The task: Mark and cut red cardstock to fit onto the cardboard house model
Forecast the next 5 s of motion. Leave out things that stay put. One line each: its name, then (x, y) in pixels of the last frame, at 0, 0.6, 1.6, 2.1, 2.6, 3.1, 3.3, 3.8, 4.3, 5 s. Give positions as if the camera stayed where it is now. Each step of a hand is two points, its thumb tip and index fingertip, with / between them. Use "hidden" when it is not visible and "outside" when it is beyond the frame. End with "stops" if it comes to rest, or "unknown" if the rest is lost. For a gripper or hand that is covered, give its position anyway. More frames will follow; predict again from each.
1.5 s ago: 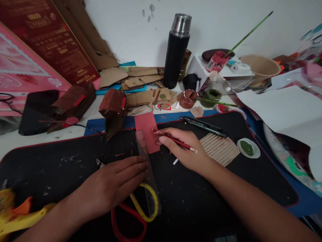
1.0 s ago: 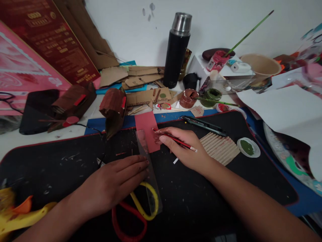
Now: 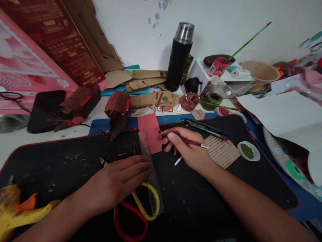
red pencil: (185, 140) (180, 145) (178, 147) (183, 147) (190, 138) (191, 139) (190, 140) (184, 146) (179, 150) (187, 137)
clear ruler: (151, 172) (152, 172) (152, 172) (151, 172) (141, 182) (126, 177) (131, 179) (130, 174) (137, 161) (139, 155)
left hand: (138, 180)/(151, 173) (138, 180)/(152, 172) (138, 179)/(152, 173) (137, 180)/(151, 172) (126, 176)/(140, 170) (139, 167)/(139, 151) (139, 166)/(147, 159) (137, 164)/(139, 162) (138, 159)/(141, 148) (132, 156)/(135, 155)
right hand: (167, 134)/(161, 136) (164, 139)/(160, 150) (160, 143)/(160, 154) (165, 141)/(165, 156) (180, 125)/(174, 139) (178, 129)/(172, 141) (177, 130)/(171, 141) (168, 140)/(165, 150) (159, 151)/(158, 151) (171, 133)/(170, 135)

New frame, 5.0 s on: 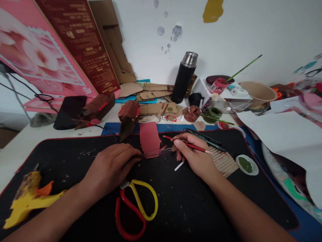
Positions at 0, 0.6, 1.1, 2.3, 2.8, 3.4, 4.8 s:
red pencil: (187, 144) (189, 143) (190, 146) (184, 148) stops
clear ruler: (143, 156) (148, 156) (148, 155) (147, 150) stops
left hand: (138, 156)/(140, 156) (137, 164)/(148, 158) (140, 160)/(150, 155) (141, 158)/(148, 154) (142, 157)/(148, 153) (141, 156)/(148, 153) (142, 159)/(148, 155)
right hand: (173, 139)/(172, 142) (177, 135)/(175, 143) (178, 138)/(175, 145) (172, 141)/(170, 149) (171, 142)/(169, 148) stops

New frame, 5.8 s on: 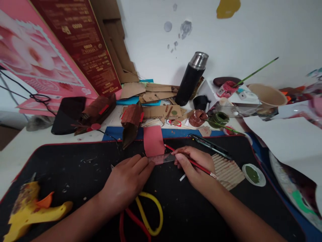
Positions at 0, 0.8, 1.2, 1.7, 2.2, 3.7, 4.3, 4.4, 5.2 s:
red pencil: (190, 160) (170, 147) (171, 146) (171, 146) (172, 145) (173, 150) (179, 149) (180, 149) (192, 140)
left hand: (149, 167)/(154, 164) (149, 167)/(154, 165) (148, 167)/(153, 164) (148, 166)/(153, 163) (149, 166)/(153, 164) (150, 167)/(154, 163) (150, 165)/(153, 164) (150, 165)/(153, 164) (143, 159)/(148, 158)
right hand: (176, 153)/(172, 156) (161, 148)/(155, 142) (162, 147)/(155, 141) (162, 146)/(156, 141) (162, 146)/(157, 141) (160, 150)/(159, 159) (166, 148)/(169, 160) (167, 147)/(172, 160) (180, 134)/(175, 140)

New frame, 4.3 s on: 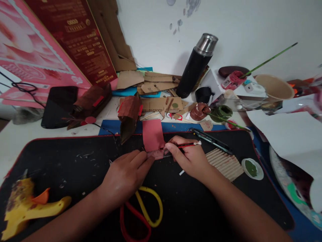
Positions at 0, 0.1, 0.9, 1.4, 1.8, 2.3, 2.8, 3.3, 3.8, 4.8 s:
red pencil: (180, 145) (181, 145) (194, 136) (184, 141) (192, 146) (181, 151) (179, 151) stops
clear ruler: (149, 156) (150, 156) (146, 159) (142, 159) (151, 194) stops
left hand: (149, 161)/(153, 160) (150, 161)/(153, 160) (143, 155)/(147, 154) (130, 149)/(132, 146) (150, 174)/(154, 165) (152, 176)/(155, 166) (152, 177)/(155, 167) (153, 177)/(154, 167) (152, 177)/(155, 167) (151, 175)/(155, 166)
right hand: (167, 144)/(170, 155) (168, 143)/(172, 155) (182, 130)/(176, 135) (175, 137)/(169, 137) (180, 137)/(173, 148) (167, 145)/(164, 153) (164, 146)/(164, 154) stops

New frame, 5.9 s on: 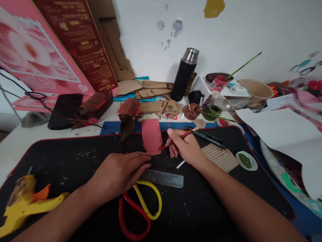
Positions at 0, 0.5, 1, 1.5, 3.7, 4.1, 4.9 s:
red pencil: (180, 138) (180, 138) (178, 140) (180, 138) (170, 142) (171, 143) (164, 143)
red cardstock piece: (152, 136) (152, 136) (152, 136) (152, 136) (154, 138) (155, 136) (138, 185)
left hand: (148, 165)/(152, 159) (148, 165)/(152, 159) (148, 165)/(152, 159) (143, 161)/(148, 156) (156, 130)/(161, 120) (154, 125)/(161, 111) (148, 161)/(158, 153)
right hand: (167, 129)/(167, 145) (166, 130)/(167, 145) (164, 131)/(167, 146) (168, 129)/(167, 143) (171, 140)/(165, 138) (171, 139)/(163, 135) (170, 137)/(163, 133)

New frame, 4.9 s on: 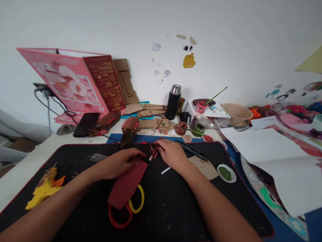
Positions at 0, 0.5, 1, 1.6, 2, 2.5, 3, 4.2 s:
red pencil: (154, 152) (155, 140) (158, 137) (158, 138) (160, 138) (147, 144) (147, 145) (146, 150)
red cardstock piece: (127, 184) (137, 189) (141, 181) (152, 212) (138, 187) (138, 174) (138, 165) (133, 171)
left hand: (137, 164)/(147, 159) (151, 165)/(159, 163) (153, 157)/(156, 150) (166, 181)/(173, 172) (153, 162)/(155, 153) (157, 177)/(164, 172) (157, 183)/(161, 173) (157, 183)/(158, 176)
right hand: (158, 147)/(154, 144) (158, 143)/(159, 141) (158, 141)/(159, 140) (158, 140)/(157, 139) (158, 141)/(159, 142) (154, 148)/(157, 147) stops

